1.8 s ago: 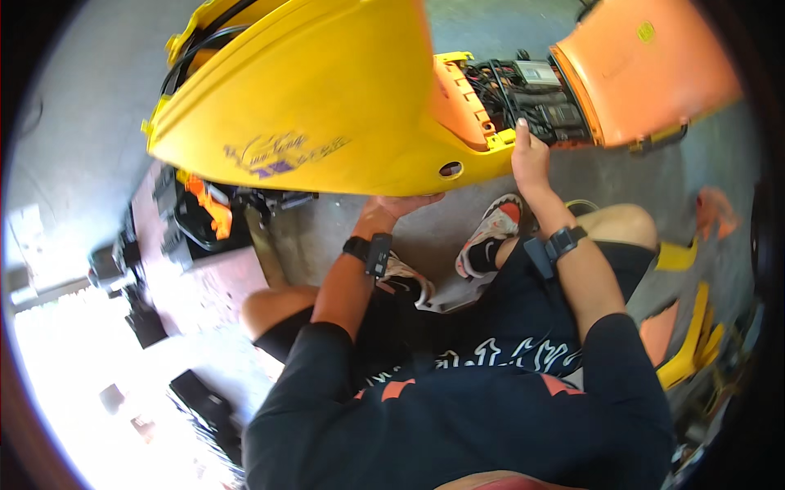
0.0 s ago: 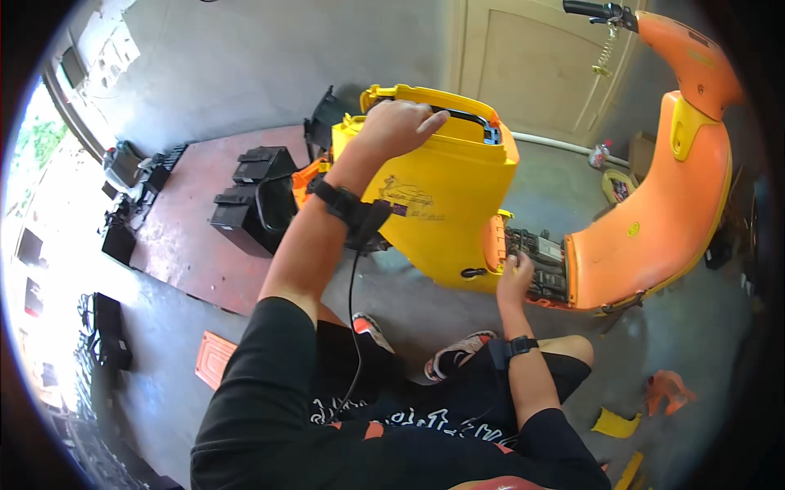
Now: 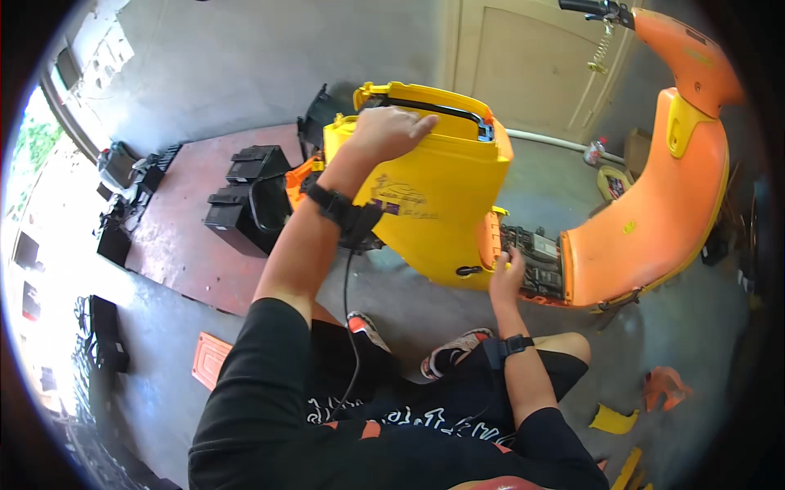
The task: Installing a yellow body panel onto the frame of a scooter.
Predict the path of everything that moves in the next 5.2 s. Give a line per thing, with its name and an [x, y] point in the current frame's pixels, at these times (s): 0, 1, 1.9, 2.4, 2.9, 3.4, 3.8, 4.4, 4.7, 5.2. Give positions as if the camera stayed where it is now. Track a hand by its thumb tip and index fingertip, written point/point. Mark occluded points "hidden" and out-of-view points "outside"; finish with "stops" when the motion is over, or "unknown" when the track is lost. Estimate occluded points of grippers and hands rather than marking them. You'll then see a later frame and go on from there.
yellow scooter side panel with logo: [434, 200] [428, 199] [418, 201] stops
left hand: [431, 118]/[411, 128] [424, 119]/[405, 126] [415, 121]/[393, 138] [419, 124]/[395, 135] [407, 127]/[384, 134] stops
right hand: [505, 255]/[511, 249] [475, 254]/[481, 277] [475, 256]/[482, 281] [440, 248]/[454, 269] [453, 253]/[464, 272] [478, 258]/[476, 275] [435, 254]/[444, 269] [440, 251]/[449, 266] [472, 256]/[473, 272] [432, 253]/[438, 265]

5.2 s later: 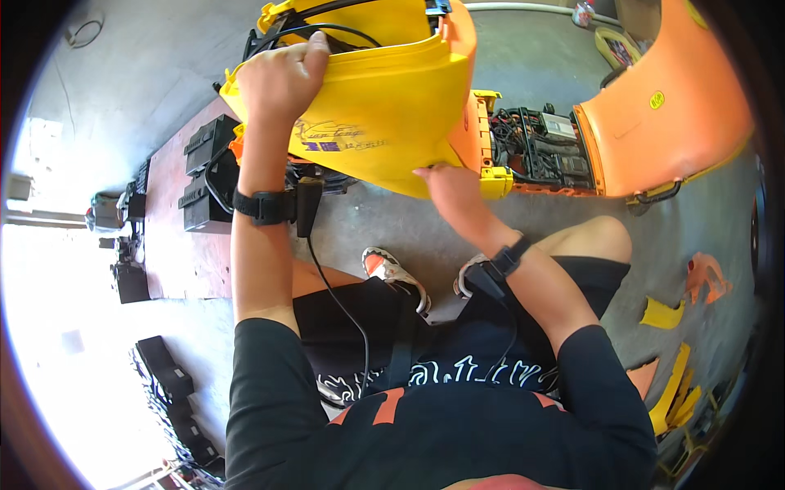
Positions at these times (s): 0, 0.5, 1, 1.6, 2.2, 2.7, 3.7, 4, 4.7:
yellow scooter side panel with logo: [380, 119] [381, 120] [384, 122] [390, 129] [369, 158] [333, 125] [331, 131] [332, 124] [336, 126]
left hand: [320, 36]/[305, 63] [319, 43]/[305, 69] [319, 39]/[311, 64] [326, 53]/[316, 74] [328, 53]/[324, 65] [249, 87]/[242, 84] [246, 93]/[244, 87] [247, 84]/[245, 78] [247, 85]/[247, 83]
right hand: [424, 170]/[436, 182] [418, 171]/[440, 183] [510, 184]/[507, 204] [503, 118]/[498, 139] [337, 83]/[336, 54] [343, 91]/[330, 60] [350, 98]/[332, 64] stops

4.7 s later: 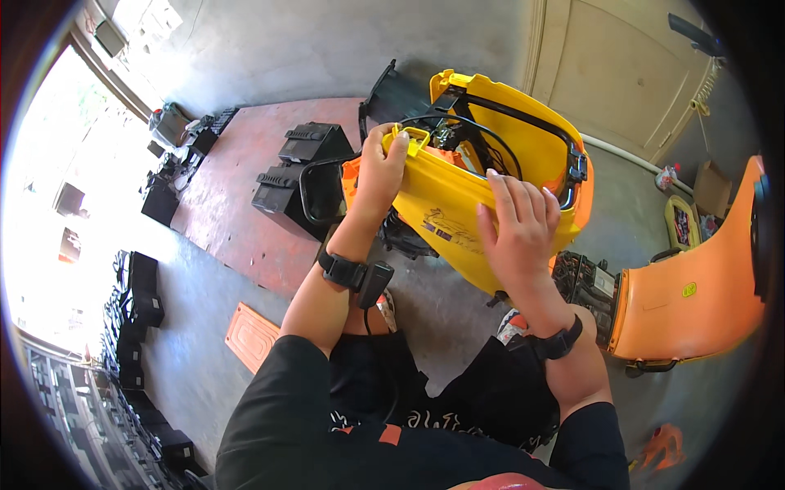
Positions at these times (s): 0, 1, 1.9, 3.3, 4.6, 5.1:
black tubular rear rack: [307, 192] [307, 192] [307, 192] [307, 192] [327, 194] [314, 157]
left hand: [403, 135]/[398, 128] [432, 93]/[457, 89] [416, 95]/[449, 88] [425, 100]/[449, 80] [328, 198]/[328, 206] [299, 143]/[301, 159]

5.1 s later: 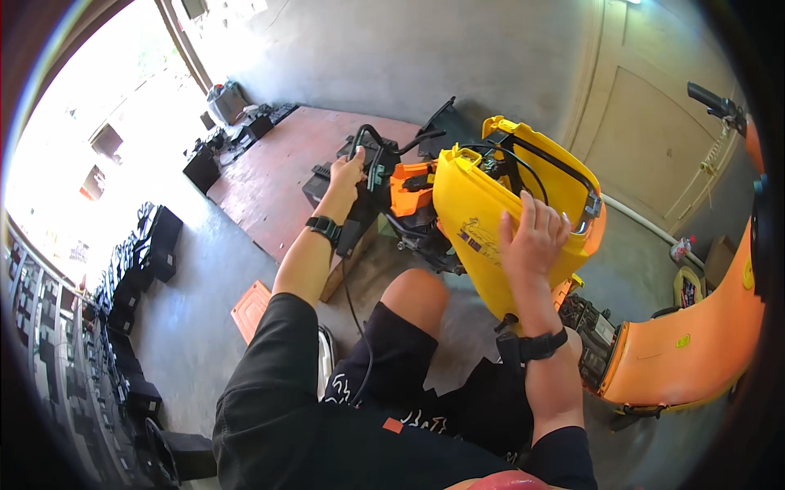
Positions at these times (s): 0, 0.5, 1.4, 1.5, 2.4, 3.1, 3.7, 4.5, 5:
black tubular rear rack: [374, 159] [371, 151] [388, 164] [394, 162] [388, 163] [385, 162] [389, 161] [370, 144] [384, 138]
black cable with plug: [521, 162] [521, 162] [490, 157] [493, 158] [637, 140] [629, 194] [628, 220] [619, 214] [619, 215]
left hand: [363, 145]/[360, 159] [361, 129]/[351, 143] [381, 176]/[373, 170] [390, 176]/[379, 169] [386, 173]/[378, 172] [380, 175]/[378, 173] [391, 162]/[387, 178] [361, 131]/[355, 146] [377, 117]/[364, 129]
right hand: [510, 215]/[527, 194] [507, 216]/[525, 196] [489, 161]/[499, 156] [500, 155]/[509, 154] [625, 103]/[629, 122] [660, 211]/[654, 200] [659, 253]/[653, 239] [652, 258]/[642, 244] [651, 254]/[642, 241]

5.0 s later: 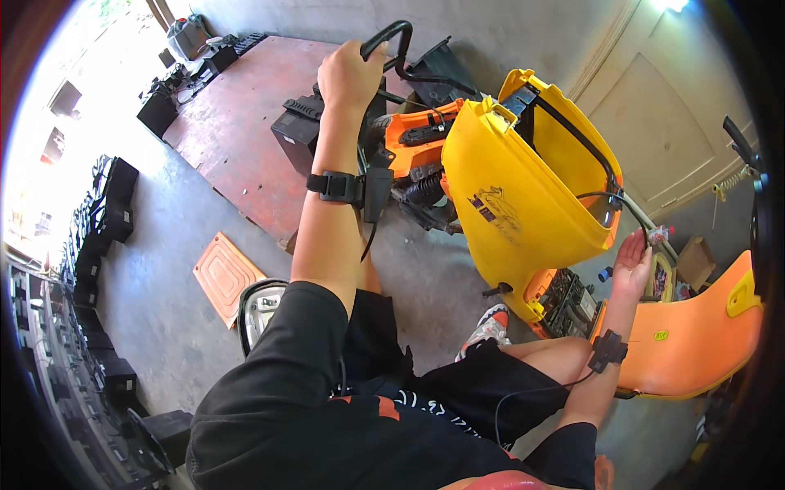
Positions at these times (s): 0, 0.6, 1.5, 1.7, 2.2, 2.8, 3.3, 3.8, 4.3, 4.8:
yellow scooter side panel with logo: [509, 208] [509, 208] [528, 221] [527, 217] [527, 217] [526, 219] [527, 218] [526, 216] [529, 215] [530, 221]
black tubular rear rack: [390, 73] [421, 57] [433, 36] [429, 18] outside [473, 28] [475, 39] [475, 38] [478, 40] [485, 44]
left hand: [386, 46]/[365, 59] [415, 33]/[393, 47] outside outside outside outside outside outside outside [486, 6]/[474, 4]
right hand: [649, 248]/[642, 233] [639, 241]/[630, 238] [568, 204]/[576, 202] stops

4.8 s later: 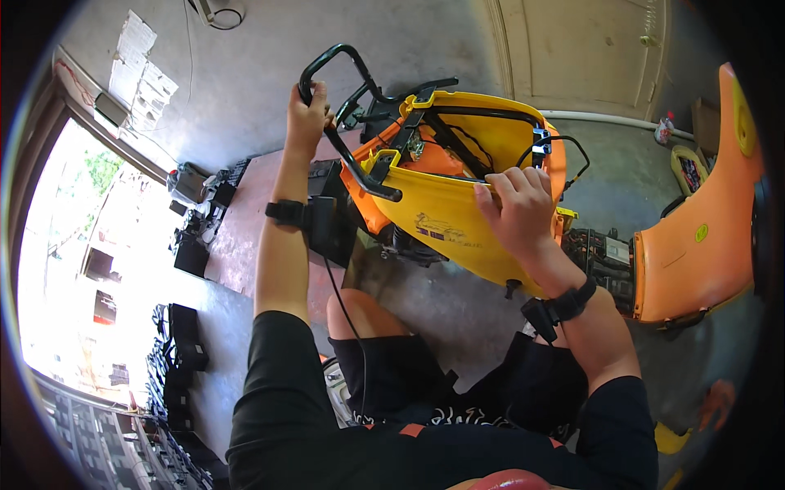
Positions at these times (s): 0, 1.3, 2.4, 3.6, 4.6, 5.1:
yellow scooter side panel with logo: [456, 223] [490, 219] [489, 218] [430, 238] [435, 210] [420, 186]
orange plastic tail piece: [362, 181] [368, 163] [329, 173] [360, 145] stops
left hand: [325, 82]/[322, 85] [356, 190]/[368, 191] [303, 183]/[298, 167] [346, 159]/[347, 155] [404, 185]/[397, 161] [401, 171]/[393, 145]
right hand: [482, 186]/[493, 182] [391, 196]/[399, 179] [386, 202]/[396, 178] [395, 193]/[401, 171] [448, 119]/[456, 101] [451, 105]/[457, 76]

